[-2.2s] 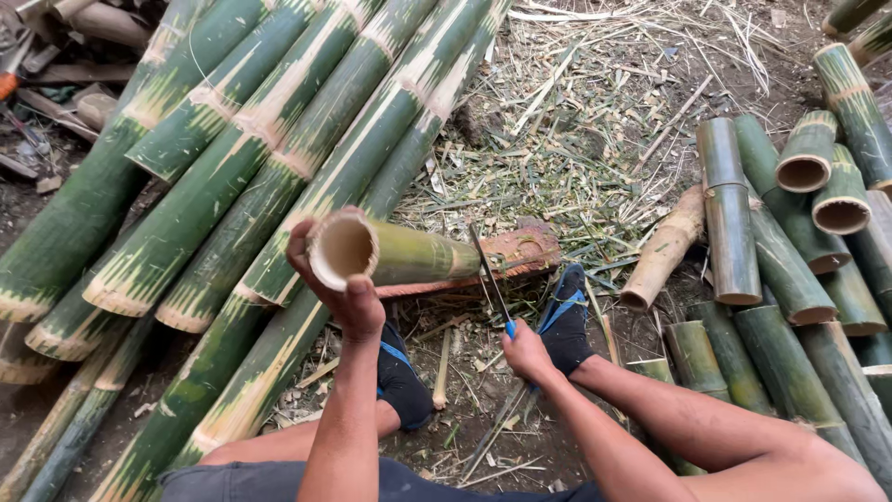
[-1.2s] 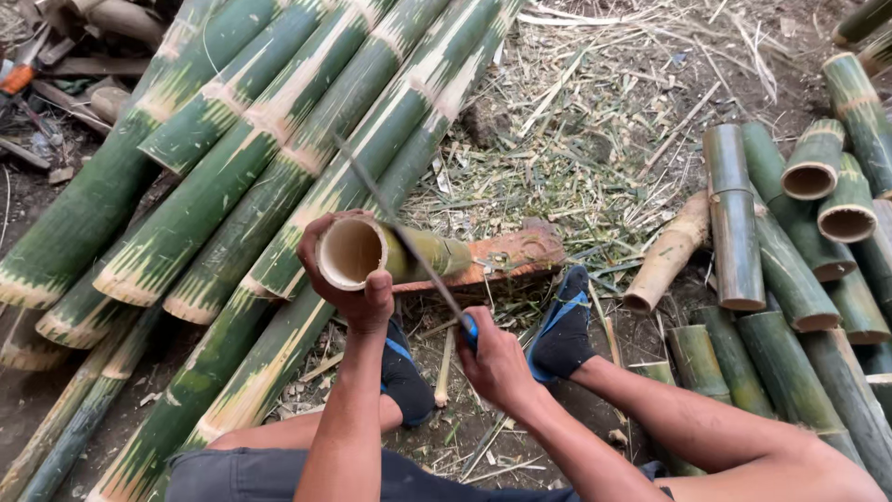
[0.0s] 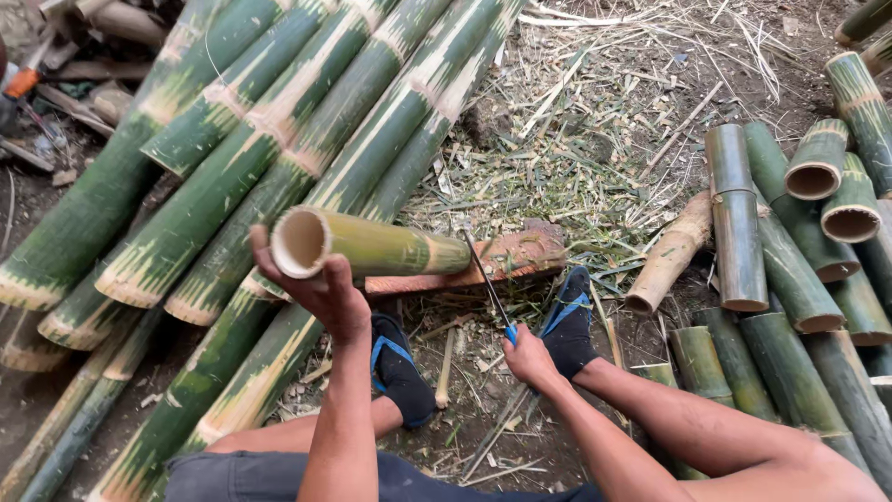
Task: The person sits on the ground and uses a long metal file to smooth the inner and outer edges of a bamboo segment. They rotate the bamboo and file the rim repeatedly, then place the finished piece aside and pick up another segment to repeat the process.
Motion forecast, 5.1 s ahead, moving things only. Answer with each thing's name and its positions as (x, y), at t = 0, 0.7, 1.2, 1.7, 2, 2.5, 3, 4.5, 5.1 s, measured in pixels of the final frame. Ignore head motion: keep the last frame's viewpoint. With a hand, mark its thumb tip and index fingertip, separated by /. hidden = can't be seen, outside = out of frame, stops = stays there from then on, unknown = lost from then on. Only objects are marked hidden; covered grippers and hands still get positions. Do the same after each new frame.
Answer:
green bamboo segment: (369, 248) (375, 247) (385, 257) (391, 253) (382, 253) (368, 247) (397, 244) (381, 248) (385, 244)
long metal blade with blue handle: (491, 284) (441, 250) (472, 260) (466, 266) (452, 258) (495, 289) (455, 267) (465, 269) (433, 242)
left hand: (333, 257)/(256, 231) (357, 258)/(296, 221) (350, 273)/(306, 218) (366, 270)/(326, 215) (349, 279)/(315, 225) (335, 254)/(235, 235) (384, 258)/(325, 211) (350, 256)/(296, 212) (354, 261)/(325, 206)
right hand: (503, 339)/(517, 336) (462, 325)/(477, 320) (488, 327)/(502, 322) (480, 330)/(493, 327) (466, 331)/(474, 321) (506, 346)/(521, 342) (468, 330)/(477, 320) (482, 338)/(496, 332) (470, 340)/(481, 332)

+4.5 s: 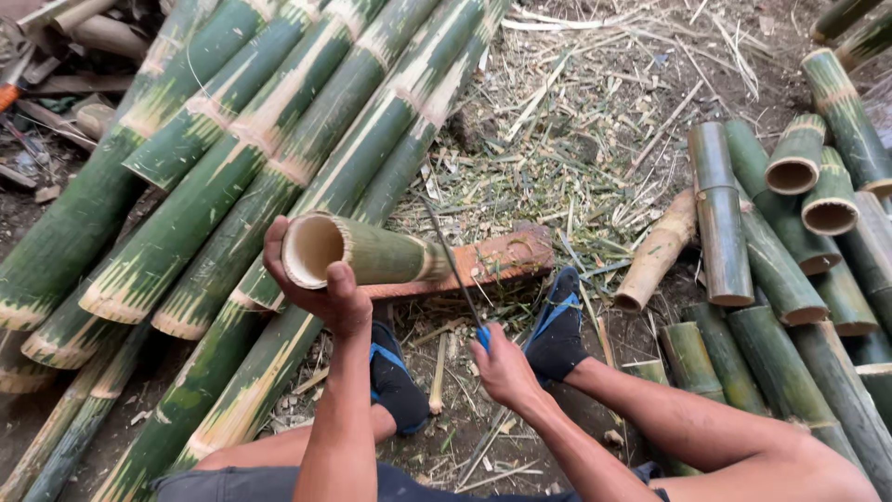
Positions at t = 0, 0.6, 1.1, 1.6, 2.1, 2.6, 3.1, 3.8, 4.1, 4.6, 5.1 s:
green bamboo segment: (365, 255) (369, 251) (372, 250) (383, 255) (376, 246) (367, 243) (324, 237) (297, 223) (296, 223) (352, 214) (324, 224)
long metal blade with blue handle: (454, 272) (421, 246) (386, 245) (419, 260) (449, 278) (450, 292) (461, 252) (401, 262) (436, 281) (483, 287) (448, 266)
left hand: (333, 265)/(279, 222) (337, 270)/(308, 215) (332, 262)/(303, 212) (338, 271)/(323, 213) (329, 266)/(305, 218) (315, 257)/(294, 217) (375, 238)/(306, 240) (336, 246)/(290, 232) (341, 253)/(294, 233) (406, 242)/(354, 224) (385, 249)/(339, 235)
right hand: (472, 340)/(486, 334) (460, 343)/(471, 334) (458, 350)/(465, 330) (455, 347)/(464, 335) (465, 330)/(473, 315) (469, 336)/(475, 321) (483, 310)/(496, 296) (454, 302)/(448, 267) (471, 302)/(474, 292) (497, 338)/(510, 329) (468, 310)/(477, 303)

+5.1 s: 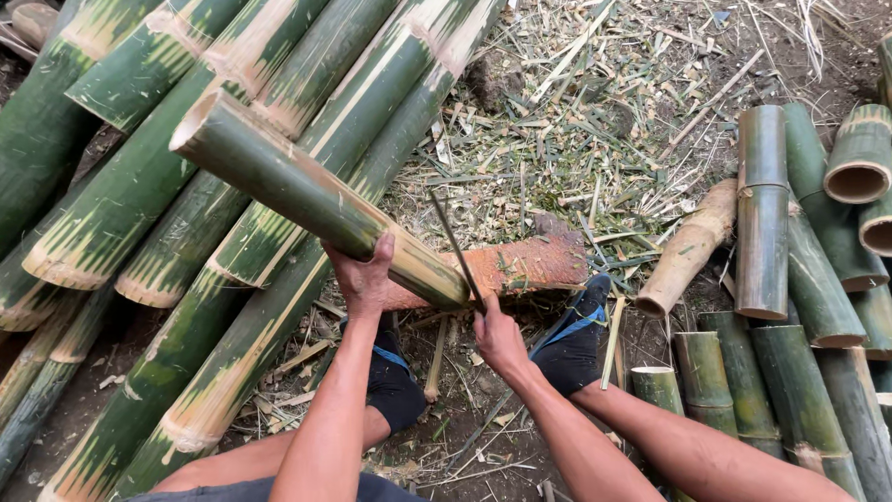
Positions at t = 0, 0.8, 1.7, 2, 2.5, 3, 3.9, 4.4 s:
green bamboo segment: (321, 204) (322, 211) (325, 208) (327, 217) (338, 206) (323, 224) (316, 233) (338, 221)
long metal blade with blue handle: (459, 254) (466, 233) (461, 221) (475, 254) (451, 241) (473, 271) (469, 220) (464, 229)
left hand: (393, 239)/(338, 215) (395, 246)/(336, 225) (398, 253)/(339, 219) (398, 258)/(349, 225) (410, 255)/(365, 216) (394, 271)/(343, 231) (398, 260)/(321, 245) (421, 253)/(350, 236)
right hand: (478, 305)/(488, 298) (482, 308)/(490, 306) (481, 300)/(489, 297) (487, 306)/(497, 300) (476, 303)/(485, 301) (485, 328)/(496, 322) (490, 298)/(499, 289) (485, 298)/(494, 293)

